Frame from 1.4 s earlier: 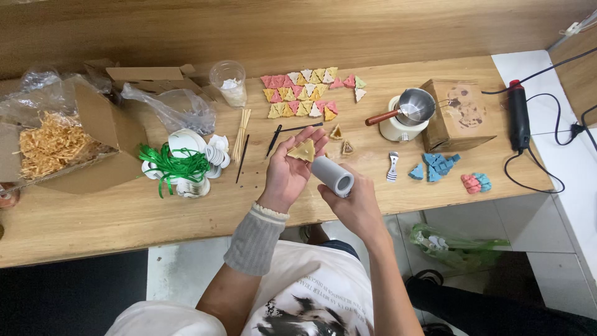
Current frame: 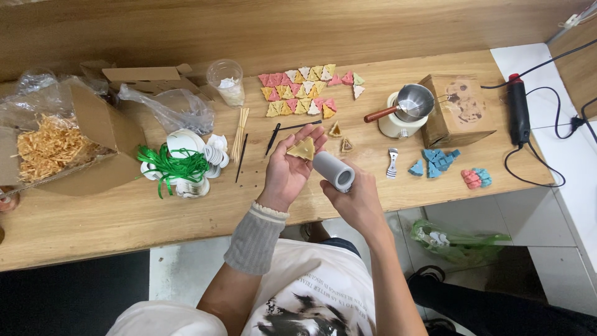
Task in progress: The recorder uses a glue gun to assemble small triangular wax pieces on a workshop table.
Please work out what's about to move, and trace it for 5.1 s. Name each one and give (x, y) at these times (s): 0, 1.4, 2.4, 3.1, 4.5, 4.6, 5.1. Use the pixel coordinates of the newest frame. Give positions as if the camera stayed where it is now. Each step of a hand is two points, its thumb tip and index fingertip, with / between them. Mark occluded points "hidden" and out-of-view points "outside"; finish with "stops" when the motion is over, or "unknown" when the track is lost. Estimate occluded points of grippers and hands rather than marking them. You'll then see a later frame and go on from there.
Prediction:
left hand: (291, 136)/(313, 126) (291, 136)/(311, 127) (283, 131)/(312, 139) (293, 135)/(317, 135) stops

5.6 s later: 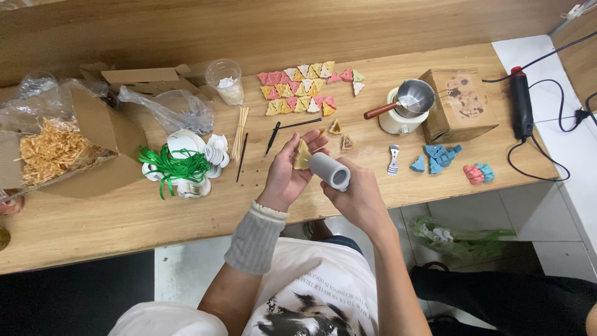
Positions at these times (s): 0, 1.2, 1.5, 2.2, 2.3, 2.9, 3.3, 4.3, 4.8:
grey handheld gun tool: (330, 171) (336, 188) (341, 188) (362, 166) (361, 165) (363, 171) (367, 182) (359, 164) (350, 162)
yellow triangular wax piece: (303, 157) (311, 177) (296, 171) (299, 162) hidden hidden hidden (294, 165) (294, 165)
yellow triangular wax piece: (347, 143) (347, 143) (347, 143) (347, 143) (347, 143) (347, 143) (353, 152) (343, 136) (314, 142)
left hand: (294, 135)/(317, 133) (320, 192)/(314, 172) (299, 185)/(295, 166) (307, 174)/(294, 160) (318, 167)/(303, 151) (341, 159)/(349, 140) (349, 170)/(347, 150) (344, 148)/(336, 140) (316, 154)/(310, 142)
right hand: (322, 184)/(329, 173) (331, 202)/(335, 196) (336, 200)/(340, 194) (358, 173)/(363, 168) (356, 172)/(362, 167) (360, 178)/(364, 173) (362, 189)/(368, 183) (352, 171)/(358, 167) (348, 177)/(349, 164)

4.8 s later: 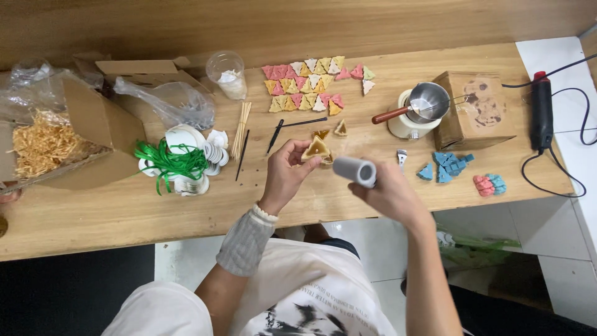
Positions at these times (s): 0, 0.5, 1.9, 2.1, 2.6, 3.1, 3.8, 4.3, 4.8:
grey handheld gun tool: (354, 171) (322, 125) (352, 147) (340, 135) (350, 165) (335, 168) (322, 147) (331, 147) (330, 146)
yellow triangular wax piece: (316, 149) (314, 152) (297, 150) (304, 153) (294, 154) (293, 148) (296, 150) stops
left hand: (319, 159)/(313, 145) (319, 161)/(314, 145) (301, 158)/(296, 141) (306, 161)/(302, 143) (292, 157)/(297, 138) (293, 154)/(295, 130) (284, 150)/(298, 140) stops
right hand: (351, 188)/(352, 173) (334, 148)/(340, 136) (352, 174)/(355, 154) (328, 157)/(336, 129) (332, 187)/(339, 162) (323, 178)/(335, 150) (311, 165)/(316, 136) (319, 169)/(323, 144) (319, 168)/(322, 142)

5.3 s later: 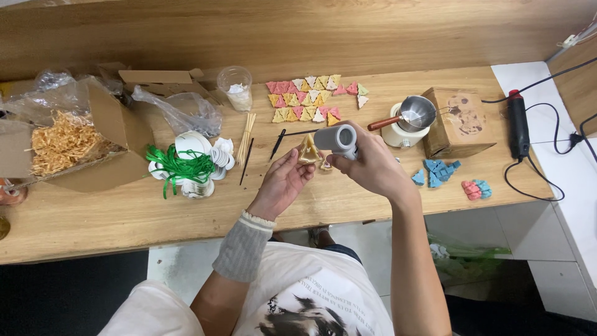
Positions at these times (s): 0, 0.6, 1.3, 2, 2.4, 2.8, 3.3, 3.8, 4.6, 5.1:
right hand: (326, 161)/(330, 139) (324, 160)/(329, 139) (329, 166)/(331, 147) (331, 169)/(337, 149) (331, 167)/(338, 148) (331, 168)/(337, 147) (329, 169)/(335, 149) (330, 170)/(334, 146) stops

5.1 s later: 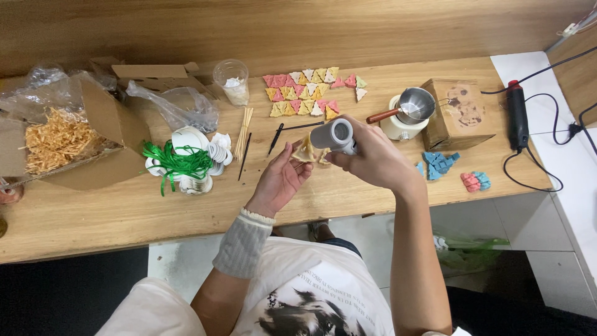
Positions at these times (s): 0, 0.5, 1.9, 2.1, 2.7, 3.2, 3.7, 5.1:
left hand: (286, 145)/(305, 144) (287, 148)/(301, 142) (284, 144)/(303, 157) (283, 143)/(305, 155) (295, 152)/(304, 133) (293, 154)/(301, 142) stops

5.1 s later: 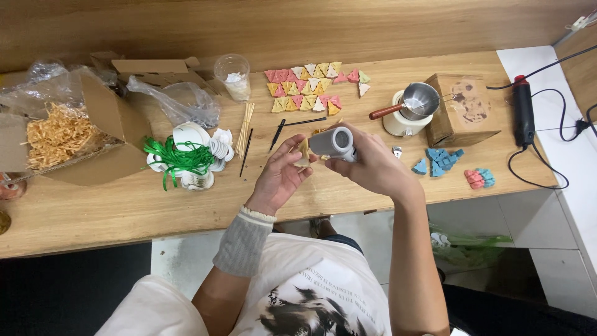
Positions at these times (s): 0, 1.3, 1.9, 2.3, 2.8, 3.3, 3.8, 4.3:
grey handheld gun tool: (332, 143) (322, 155) (316, 164) (319, 142) (316, 125) (322, 140) (328, 152) (327, 147)
yellow triangular wax piece: (303, 154) (298, 153) (288, 150) (285, 137) (277, 123) (289, 129) (299, 136) (296, 141)
left hand: (297, 154)/(302, 137) (281, 140)/(303, 132) (271, 139)/(290, 127) (263, 125)/(285, 112) (252, 113)/(274, 94) (267, 121)/(290, 104) (312, 156)/(308, 116) (315, 159)/(311, 119)
right hand: (326, 164)/(328, 141) (314, 178)/(319, 151) (304, 175)/(312, 149) (308, 155)/(316, 123) (301, 138)/(312, 104) (313, 151)/(316, 113) (319, 169)/(315, 133) (323, 162)/(318, 121)

